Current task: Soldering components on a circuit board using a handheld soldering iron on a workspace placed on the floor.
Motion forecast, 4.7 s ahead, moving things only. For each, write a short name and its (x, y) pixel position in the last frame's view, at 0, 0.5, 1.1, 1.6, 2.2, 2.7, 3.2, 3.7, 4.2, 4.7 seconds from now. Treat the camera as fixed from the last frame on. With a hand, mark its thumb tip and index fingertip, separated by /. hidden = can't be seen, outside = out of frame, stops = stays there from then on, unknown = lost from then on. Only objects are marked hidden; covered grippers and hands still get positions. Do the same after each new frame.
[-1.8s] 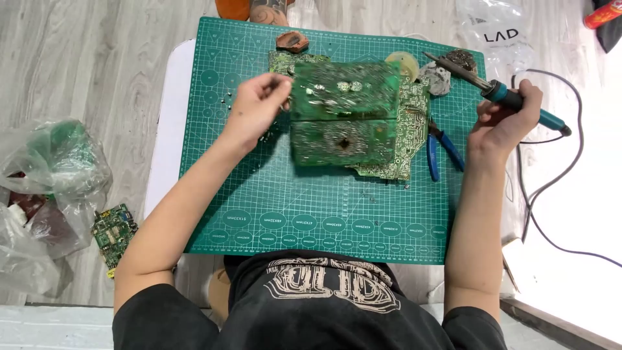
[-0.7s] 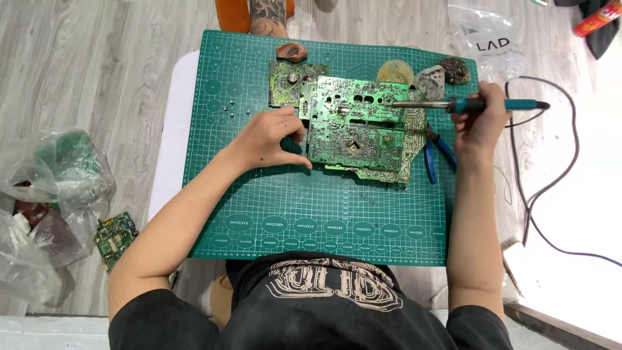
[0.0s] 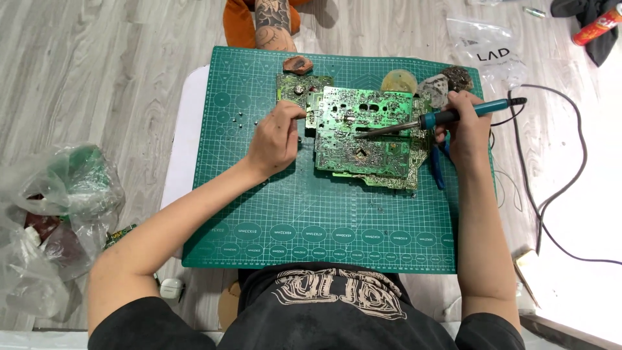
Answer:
metal tweezers: (300, 143) (318, 128) (320, 124) (318, 124) (323, 128) stops
left hand: (292, 120)/(307, 115) (311, 117)/(323, 116) (309, 122)/(318, 121) (308, 122)/(317, 122) (313, 125)/(321, 125) stops
right hand: (452, 92)/(452, 111) (446, 94)/(442, 113) (451, 94)/(441, 112) (438, 98)/(439, 118) (442, 95)/(440, 115) (446, 96)/(443, 115) (449, 96)/(444, 116) (446, 95)/(444, 116) (443, 95)/(440, 117) (442, 94)/(439, 116)

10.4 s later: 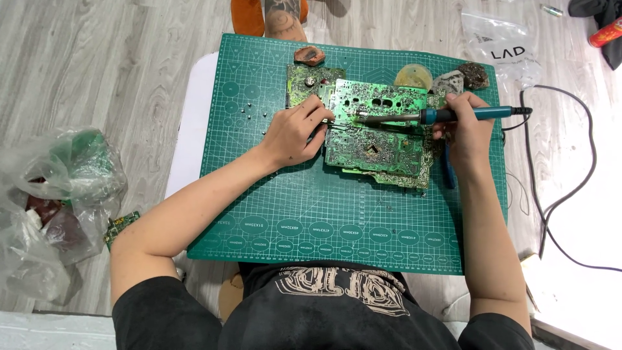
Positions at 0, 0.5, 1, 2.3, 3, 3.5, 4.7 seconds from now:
right hand: (451, 95)/(450, 116) (451, 95)/(451, 117) (449, 95)/(449, 117) (451, 95)/(450, 116) (457, 92)/(458, 109) (464, 89)/(463, 105) (465, 91)/(466, 107)

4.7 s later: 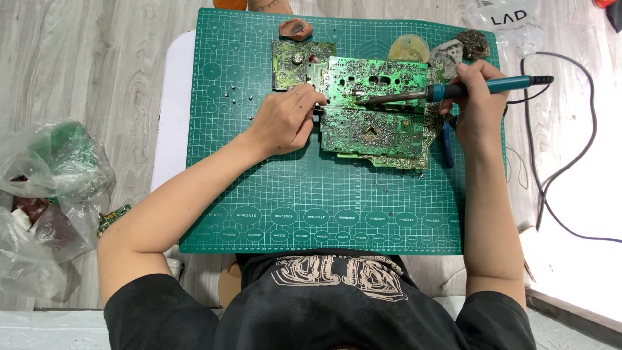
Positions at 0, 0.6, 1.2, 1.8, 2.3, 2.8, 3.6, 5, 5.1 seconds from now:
teal-handled soldering iron: (437, 92) (446, 89) (436, 96) (443, 94) (448, 96) (458, 88) (461, 90) (456, 91) (456, 93)
metal tweezers: (319, 108) (316, 123) (314, 125) (314, 125) (317, 123) (315, 136) (317, 145) (325, 126) (324, 126)
left hand: (308, 111)/(321, 101) (315, 119)/(315, 117) (318, 124)/(313, 119) (316, 131)/(314, 119) (322, 131)/(319, 117) (326, 131)/(320, 123) (331, 135)/(324, 126) (325, 113)/(317, 118) (322, 114)/(319, 117)
right hand: (464, 66)/(465, 84) (476, 64)/(475, 80) (462, 68)/(457, 89) (471, 70)/(472, 89) (477, 69)/(477, 89) (490, 65)/(485, 80) (493, 65)/(488, 81) (490, 62)/(482, 79) (488, 64)/(482, 81)

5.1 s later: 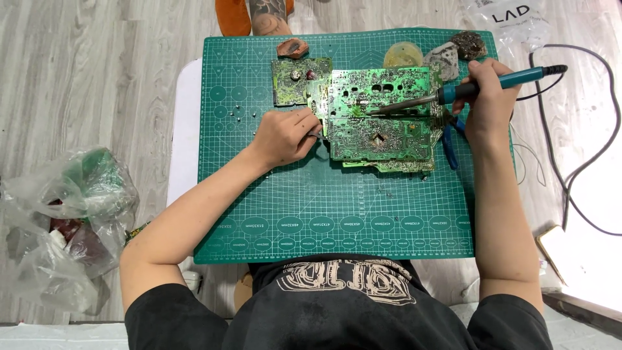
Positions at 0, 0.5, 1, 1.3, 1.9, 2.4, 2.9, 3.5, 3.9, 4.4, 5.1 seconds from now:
metal tweezers: (320, 136) (318, 133) (318, 133) (318, 133) (317, 132) (318, 132) (314, 128) (314, 123) (315, 121) (292, 87) (276, 87)
left hand: (316, 125)/(313, 128) (312, 126)/(317, 120) (313, 126)/(318, 119) (314, 125)/(318, 120) (313, 126)/(319, 119) (312, 126)/(318, 118) (309, 124)/(315, 112) (314, 123)/(310, 117) (314, 121)/(309, 114) (292, 93)/(285, 90) (272, 94)/(281, 80)

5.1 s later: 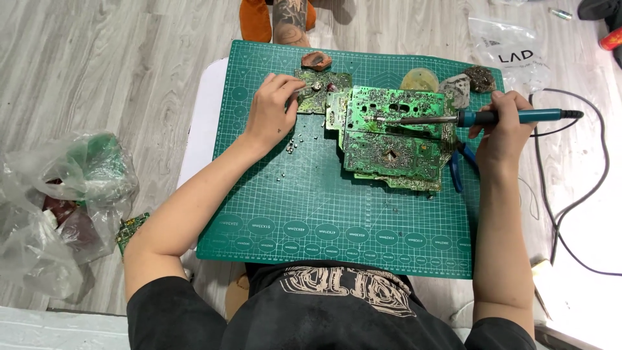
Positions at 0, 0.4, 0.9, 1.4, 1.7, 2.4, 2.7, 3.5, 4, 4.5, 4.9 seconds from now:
metal tweezers: (297, 91) (297, 91) (304, 93) (307, 97) (309, 97) (311, 98) (309, 100) (344, 106) (355, 129) stops
small round silver metal piece: (317, 87) (317, 87) (317, 87) (320, 91) (320, 93) (321, 95) (320, 97) (360, 108) (369, 129) stops
left hand: (293, 97)/(303, 85) (290, 96)/(306, 78) (294, 96)/(305, 90) (296, 99)/(306, 93) (299, 98)/(307, 94) (301, 99)/(308, 96) (299, 98)/(305, 95) (333, 110)/(343, 106) (347, 126)/(355, 123) stops

